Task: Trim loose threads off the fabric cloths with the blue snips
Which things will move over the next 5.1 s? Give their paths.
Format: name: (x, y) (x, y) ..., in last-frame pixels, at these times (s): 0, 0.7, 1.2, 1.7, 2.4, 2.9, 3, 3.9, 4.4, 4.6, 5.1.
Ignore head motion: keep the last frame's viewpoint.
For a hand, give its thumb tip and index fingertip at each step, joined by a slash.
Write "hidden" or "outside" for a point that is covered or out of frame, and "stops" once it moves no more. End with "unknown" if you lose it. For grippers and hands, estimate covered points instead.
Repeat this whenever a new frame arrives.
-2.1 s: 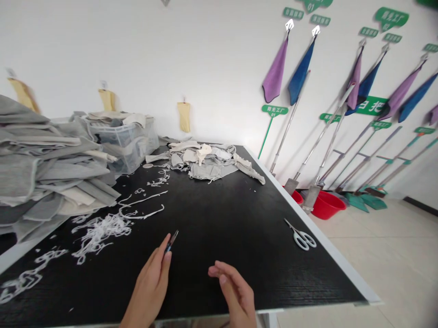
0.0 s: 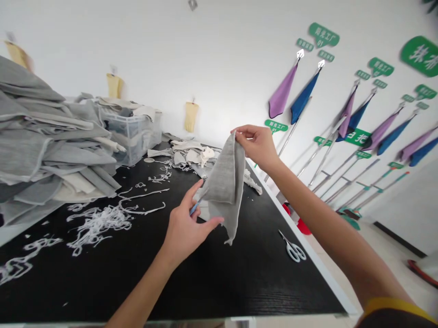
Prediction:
blue thread snips: (195, 208) (231, 209) (225, 192) (207, 210) (183, 164) (199, 205) (194, 208) (198, 318) outside outside outside
light grey rectangular cloth: (224, 185) (249, 219) (249, 197) (238, 241) (253, 225) (217, 259) (215, 262) stops
left hand: (219, 216)/(200, 183) (239, 212)/(219, 184) (232, 190)/(216, 174) (213, 203)/(217, 193) (220, 178)/(213, 171) (208, 207)/(203, 210) (202, 207)/(199, 210) (207, 321)/(206, 307) outside outside outside
right hand: (234, 134)/(230, 135) (245, 160)/(239, 162) (256, 159)/(256, 166) (270, 173)/(260, 171) (318, 170)/(306, 167) (247, 206)/(244, 206) (247, 211)/(244, 208) (262, 320)/(255, 311) (266, 325)/(261, 322) (264, 326)/(259, 312) (263, 325)/(260, 312)

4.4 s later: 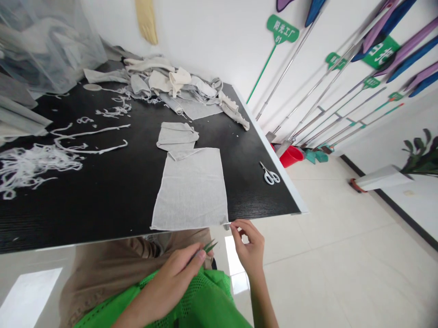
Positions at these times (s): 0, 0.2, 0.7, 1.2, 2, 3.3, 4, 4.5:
blue thread snips: (207, 248) (210, 245) (214, 246) (214, 245) (218, 237) (225, 236) (222, 240) (222, 241)
left hand: (204, 252)/(207, 247) (208, 248)/(211, 248) (215, 248)/(215, 257) (214, 247)/(214, 257) (215, 234)/(214, 256) (230, 236)/(234, 234) (228, 237)/(233, 246) (226, 238)/(229, 251)
right hand: (234, 228)/(230, 227) (232, 228)/(229, 221) (232, 228)/(230, 221) (231, 228)/(230, 220) (232, 230)/(230, 228) (234, 235)/(232, 234) stops

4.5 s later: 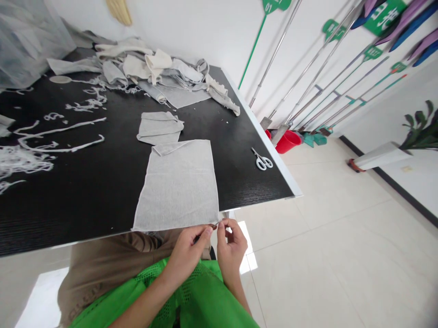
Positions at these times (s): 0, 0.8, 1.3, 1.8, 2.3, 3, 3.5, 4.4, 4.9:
blue thread snips: (209, 231) (204, 233) (186, 253) (171, 263) (145, 266) (131, 277) (156, 276) (160, 266) (157, 268)
left hand: (213, 228)/(218, 240) (204, 233)/(205, 247) (186, 252)/(191, 256) (167, 263)/(178, 264) (137, 264)/(155, 274) (136, 271)/(157, 262) (155, 278)/(170, 265) (157, 269)/(171, 260) (158, 268)/(171, 260)
right hand: (221, 224)/(218, 225) (223, 224)/(220, 227) (238, 221)/(239, 221) (65, 143)/(59, 150) outside (48, 125)/(41, 122) (234, 210)/(235, 208) (192, 219)/(193, 229) (198, 220)/(192, 231)

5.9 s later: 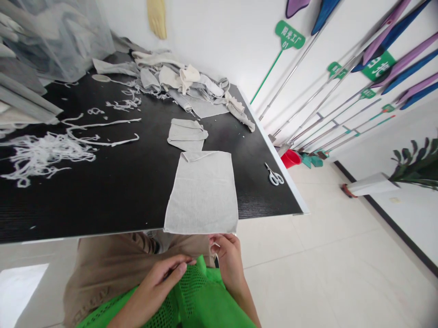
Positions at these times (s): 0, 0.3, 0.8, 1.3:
right hand: (215, 236)/(215, 236) (214, 237)/(210, 237) (216, 237)/(212, 238) (210, 249)/(202, 251)

